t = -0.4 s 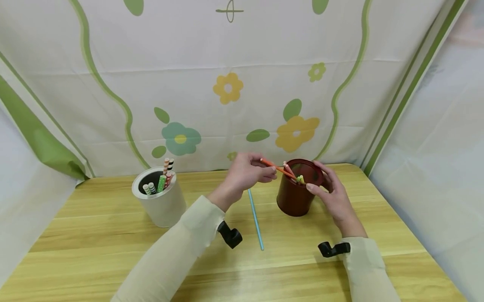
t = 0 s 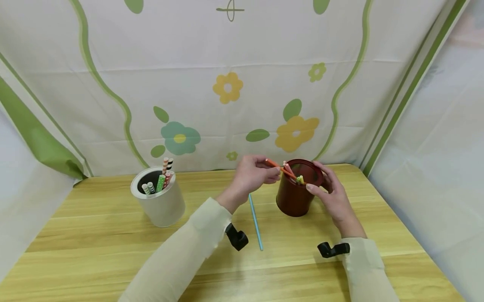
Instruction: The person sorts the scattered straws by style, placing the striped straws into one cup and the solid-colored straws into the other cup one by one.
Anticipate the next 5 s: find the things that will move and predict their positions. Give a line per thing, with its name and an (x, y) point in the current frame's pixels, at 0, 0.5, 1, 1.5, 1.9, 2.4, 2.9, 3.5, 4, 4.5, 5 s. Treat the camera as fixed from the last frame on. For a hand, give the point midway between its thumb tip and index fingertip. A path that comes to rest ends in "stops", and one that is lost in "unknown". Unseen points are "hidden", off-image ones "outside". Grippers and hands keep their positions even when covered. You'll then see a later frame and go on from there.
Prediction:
light blue straw: (256, 218) (256, 218) (256, 218) (256, 218) (256, 218) (256, 218) (243, 219) (243, 217) (247, 199) (237, 161) (237, 144)
left hand: (281, 171) (282, 170) (285, 168) (270, 174) (251, 193) (248, 198) (247, 201) (242, 192) (235, 174) (219, 141) (216, 132)

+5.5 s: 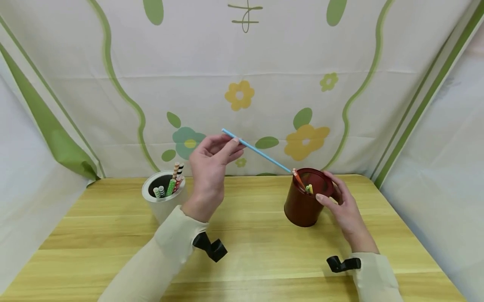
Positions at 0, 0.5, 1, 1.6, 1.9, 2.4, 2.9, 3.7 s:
light blue straw: (257, 151) (266, 149) (278, 158) (290, 172) (294, 178) (300, 185) stops
left hand: (236, 138) (247, 139) (261, 147) (276, 161) (283, 170) (288, 186) (290, 183) (291, 182)

